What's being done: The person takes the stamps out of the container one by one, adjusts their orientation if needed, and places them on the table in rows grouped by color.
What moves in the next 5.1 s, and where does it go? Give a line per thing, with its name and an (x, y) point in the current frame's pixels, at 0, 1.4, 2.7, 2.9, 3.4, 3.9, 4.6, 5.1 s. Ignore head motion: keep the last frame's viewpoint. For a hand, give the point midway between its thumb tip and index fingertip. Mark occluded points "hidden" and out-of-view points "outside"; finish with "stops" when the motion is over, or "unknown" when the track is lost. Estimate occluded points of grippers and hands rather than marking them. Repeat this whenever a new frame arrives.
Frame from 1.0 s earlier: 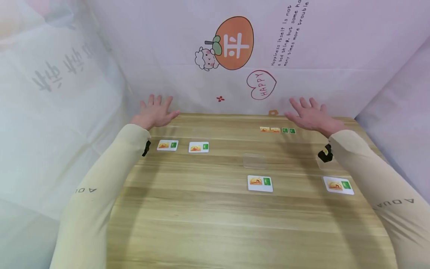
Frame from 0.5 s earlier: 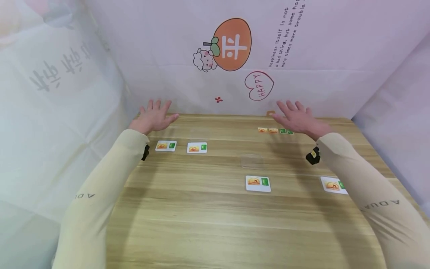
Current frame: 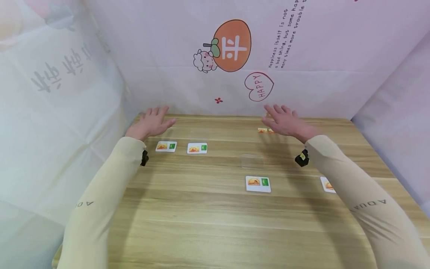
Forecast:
left hand: (176, 113) (167, 127) (162, 140) (162, 141) (163, 143) stops
right hand: (267, 112) (236, 123) (208, 134) (205, 134) (194, 139) (185, 142) (174, 144) (171, 145)

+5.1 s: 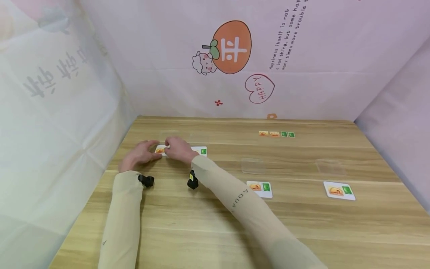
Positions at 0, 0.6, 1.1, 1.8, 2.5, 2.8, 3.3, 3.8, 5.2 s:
orange stamp: (161, 151) (161, 151) (161, 151) (161, 151) (162, 149) (161, 148) (161, 144) (166, 141) (192, 147)
right hand: (170, 148) (169, 149) (168, 150) (169, 151) (169, 150) (167, 148) (167, 143) (173, 141) (197, 145)

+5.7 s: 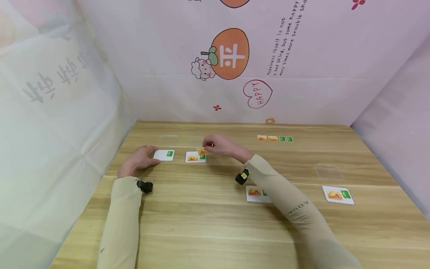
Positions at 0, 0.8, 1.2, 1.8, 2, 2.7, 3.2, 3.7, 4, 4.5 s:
orange stamp: (202, 152) (216, 145) (220, 142) (230, 139) (232, 138) (239, 138) (242, 137) (247, 137) stops
right hand: (208, 149) (221, 143) (226, 140) (235, 136) (238, 136) (245, 135) (249, 134) (253, 134) stops

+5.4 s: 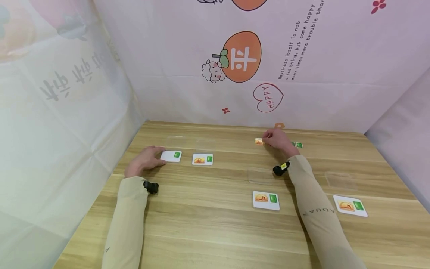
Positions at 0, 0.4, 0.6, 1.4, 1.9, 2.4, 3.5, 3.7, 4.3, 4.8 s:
right hand: (267, 139) (267, 140) (268, 140) (270, 136) (266, 137) (260, 137) (241, 141) (237, 141) (227, 143) (216, 146)

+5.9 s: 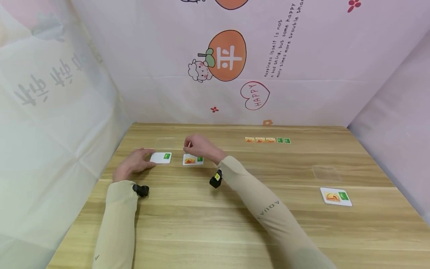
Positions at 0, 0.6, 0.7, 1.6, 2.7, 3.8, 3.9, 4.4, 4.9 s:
right hand: (188, 149) (181, 151) (180, 151) (174, 153) stops

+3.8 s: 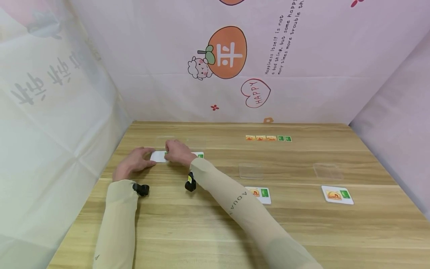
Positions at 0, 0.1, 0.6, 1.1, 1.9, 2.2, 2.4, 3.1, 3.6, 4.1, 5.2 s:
green stamp: (167, 155) (167, 155) (167, 156) (167, 157) (169, 152) (169, 150) (171, 150) (179, 150) (186, 150) (193, 149) (208, 146)
right hand: (171, 155) (171, 155) (172, 155) (171, 153) (173, 150) (174, 149) (175, 148) (183, 148) (190, 147) (196, 146) (211, 144)

